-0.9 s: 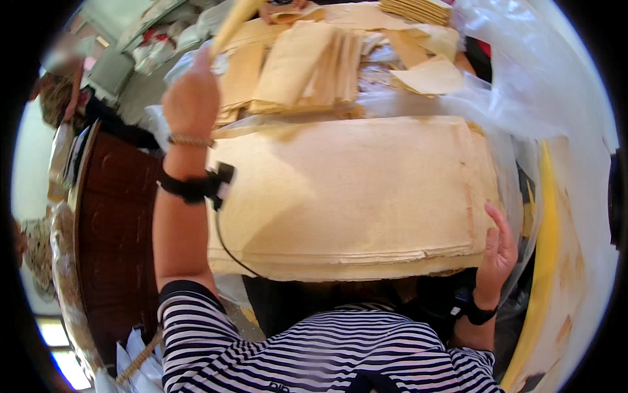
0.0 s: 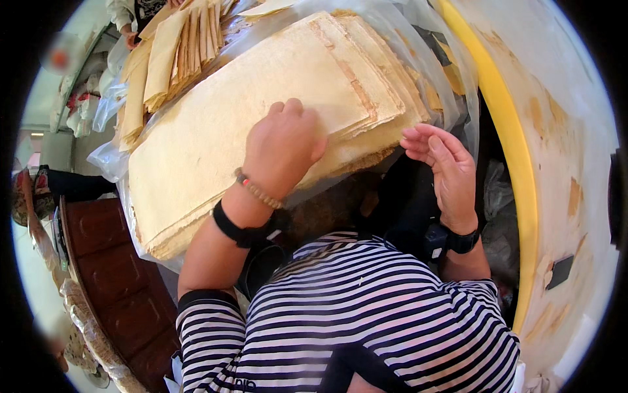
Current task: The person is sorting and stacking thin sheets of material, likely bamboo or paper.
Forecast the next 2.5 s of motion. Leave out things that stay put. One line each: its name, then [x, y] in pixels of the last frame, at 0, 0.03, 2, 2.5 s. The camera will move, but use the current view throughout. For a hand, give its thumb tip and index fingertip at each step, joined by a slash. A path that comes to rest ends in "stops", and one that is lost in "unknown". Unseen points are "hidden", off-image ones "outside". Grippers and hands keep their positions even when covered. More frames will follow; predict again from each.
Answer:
large flat pale yellow sheet: [257, 123] [258, 123] [154, 56] [238, 130]
left hand: [317, 130]/[311, 115] [318, 128]/[312, 115] [139, 180]/[142, 164] [149, 207]/[146, 200]

